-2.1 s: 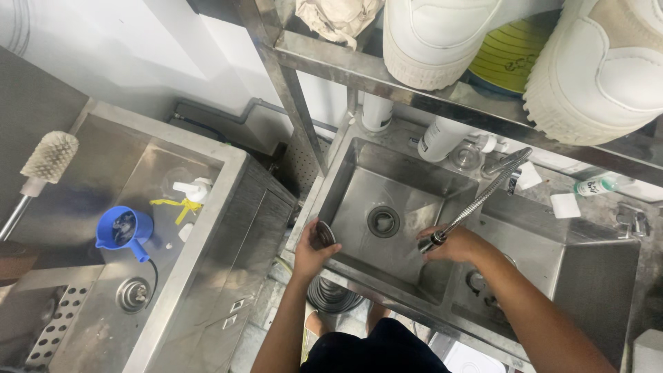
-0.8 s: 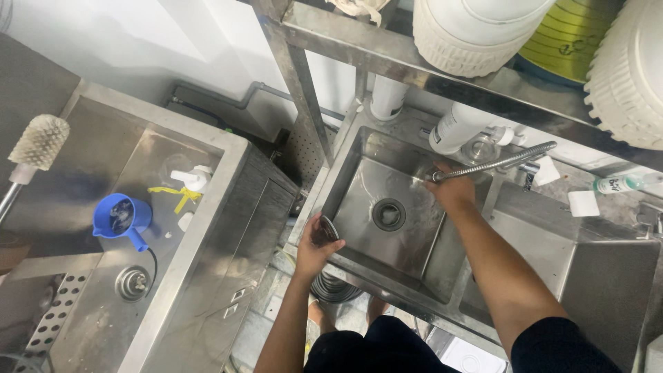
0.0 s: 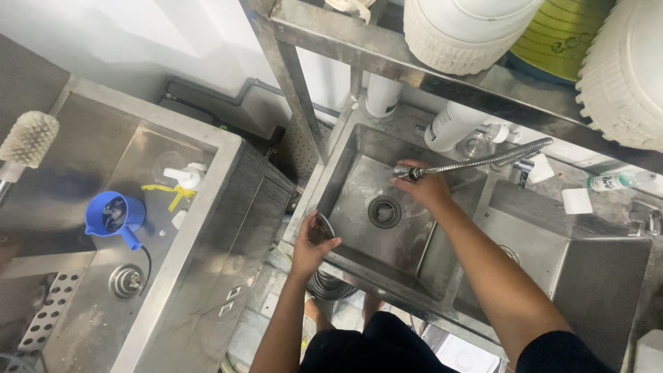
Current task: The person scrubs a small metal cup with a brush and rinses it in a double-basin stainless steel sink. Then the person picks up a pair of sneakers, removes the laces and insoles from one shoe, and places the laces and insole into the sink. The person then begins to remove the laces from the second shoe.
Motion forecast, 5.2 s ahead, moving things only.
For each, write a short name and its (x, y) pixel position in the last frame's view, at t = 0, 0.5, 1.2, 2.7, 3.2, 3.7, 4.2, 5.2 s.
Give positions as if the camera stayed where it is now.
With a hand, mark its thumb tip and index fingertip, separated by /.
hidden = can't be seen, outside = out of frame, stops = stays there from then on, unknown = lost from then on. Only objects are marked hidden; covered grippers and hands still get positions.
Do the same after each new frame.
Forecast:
flexible chrome faucet sprayer: (443, 169) (437, 174) (438, 169) (446, 191) stops
left hand: (339, 241)/(318, 211) (342, 239)/(320, 210) (339, 239)/(316, 211) (335, 257)/(326, 238) (321, 264)/(315, 248) (322, 263)/(317, 250) (327, 265)/(323, 249) (341, 252)/(339, 251)
right hand: (391, 182)/(399, 163) (387, 194)/(390, 180) (391, 191)/(399, 175) (394, 212)/(391, 213) (374, 227)/(379, 213) (363, 230)/(369, 210) (372, 257)/(374, 230) (405, 206)/(399, 209)

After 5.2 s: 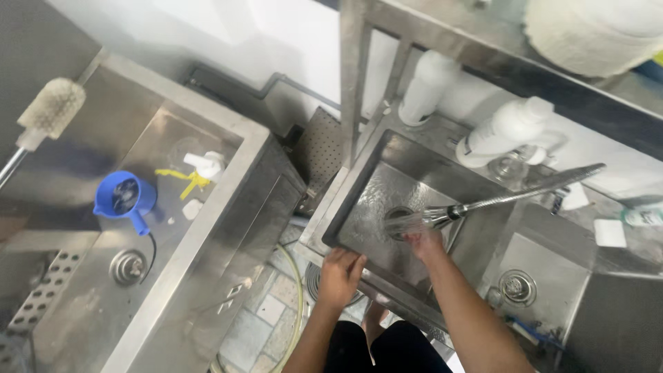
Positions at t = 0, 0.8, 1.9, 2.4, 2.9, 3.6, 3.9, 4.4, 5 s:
mint green and coral sneaker: hidden outside (480, 347) (353, 302) (338, 258) (327, 264) (325, 266) (335, 254) (323, 263)
mint green shoelace: hidden hidden outside (369, 322) (341, 268) (329, 280) (328, 282) (335, 262) (320, 270)
left hand: (362, 259)/(359, 258) (443, 264)/(438, 253) outside (304, 354)/(306, 301) (289, 269)/(270, 248) (340, 299)/(330, 299) (334, 305)/(329, 293) (311, 312)/(307, 306) (304, 289)/(308, 269)
right hand: (421, 215)/(415, 218) (538, 325)/(573, 313) outside/(544, 355) (428, 320)/(428, 294) (373, 298)/(389, 282) (342, 287)/(343, 280) (346, 287)/(347, 283) (363, 267)/(365, 268) (343, 284)/(344, 282)

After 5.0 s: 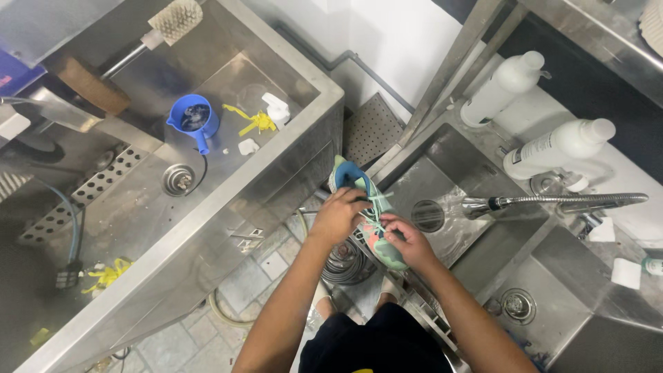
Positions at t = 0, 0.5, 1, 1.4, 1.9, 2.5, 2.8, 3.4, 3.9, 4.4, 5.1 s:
mint green and coral sneaker: (371, 216) (381, 219) (384, 217) (396, 220) (394, 215) (398, 219) (399, 218) (392, 221) (387, 224) stops
mint green shoelace: (375, 214) (391, 223) (409, 232) (416, 236) (410, 230) (412, 236) (410, 229) (407, 231) (393, 219) (398, 218) (387, 221)
left hand: (360, 222)/(370, 206) (371, 222)/(367, 200) (371, 214)/(370, 198) (379, 218)/(384, 200) (413, 242)/(411, 231) (411, 239)/(410, 232) (419, 237)/(410, 231) (403, 247)/(405, 226) (298, 220)/(305, 222) (341, 226)/(336, 206) (367, 218)/(361, 213)
right hand: (387, 236)/(387, 234) (426, 248)/(428, 243) (491, 286)/(492, 287) (481, 291)/(483, 288) (419, 243)/(421, 237) (428, 257)/(430, 264) (414, 247)/(408, 230) (403, 231)/(402, 223) (440, 196)/(427, 198) (424, 212)/(435, 174) (401, 206)/(394, 195)

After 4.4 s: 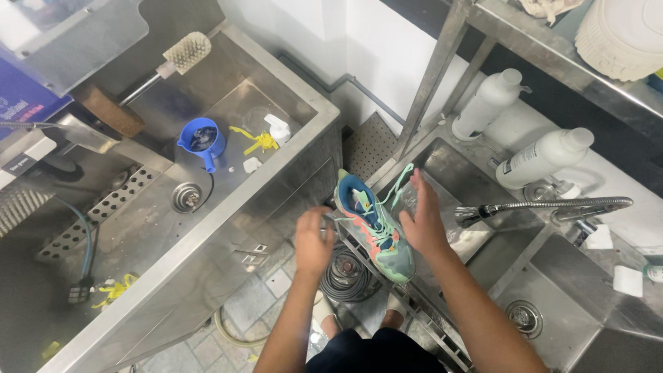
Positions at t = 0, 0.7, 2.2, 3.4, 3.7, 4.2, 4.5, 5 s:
mint green shoelace: (381, 220) (373, 225) (383, 218) (380, 225) (376, 215) (377, 219) (379, 217) (367, 215)
left hand: (329, 230)/(324, 211) (354, 222)/(348, 217) (356, 226)/(353, 213) (377, 223)/(365, 212) (361, 221)/(366, 219) (364, 217)/(365, 221) (359, 225)/(359, 222) (321, 226)/(327, 235)
right hand: (405, 212)/(412, 176) (387, 211)/(381, 200) (433, 201)/(434, 203) (388, 230)/(406, 204) (384, 232)/(396, 213) (386, 231)/(396, 213) (386, 230)/(401, 215) (387, 230)/(403, 215)

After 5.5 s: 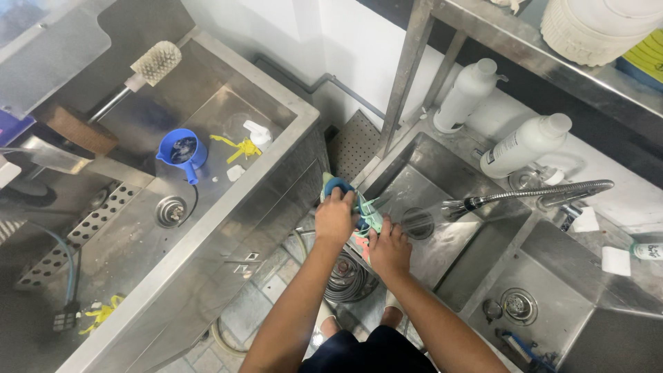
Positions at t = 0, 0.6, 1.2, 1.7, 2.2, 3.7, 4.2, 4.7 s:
mint green and coral sneaker: (365, 220) (353, 218) (358, 217) (353, 221) (344, 225) (354, 231) stops
mint green shoelace: (369, 216) (354, 216) (369, 220) (340, 218) (343, 220) (356, 231) stops
left hand: (357, 218)/(351, 199) (284, 213)/(282, 212) (367, 235)/(361, 221) (301, 200)/(315, 212) (336, 242)/(330, 209) (345, 232)/(338, 233) (341, 231)/(339, 234) (332, 230)/(328, 236)
right hand: (370, 232)/(387, 215) (368, 233)/(385, 217) (371, 232)/(384, 215) (367, 231)/(379, 211) (353, 221)/(359, 216) (369, 227)/(369, 233) (362, 231)/(369, 224) (362, 228)/(369, 221)

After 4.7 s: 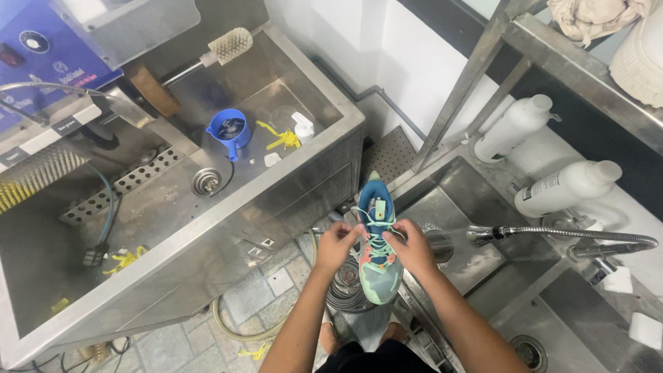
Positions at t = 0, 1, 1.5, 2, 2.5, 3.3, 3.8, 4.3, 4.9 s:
left hand: (358, 231)/(352, 237) (366, 236)/(360, 229) (309, 237)/(294, 226) (335, 240)/(343, 234) (333, 242)/(343, 243) (346, 205)/(341, 199) (357, 237)/(355, 237) (366, 242)/(362, 243) (370, 241)/(361, 241)
right hand: (388, 236)/(395, 231) (396, 234)/(401, 231) (447, 234)/(456, 221) (401, 229)/(406, 227) (399, 252)/(408, 237) (386, 217)/(388, 203) (386, 240)/(386, 235) (385, 235)/(392, 235) (395, 233)/(396, 236)

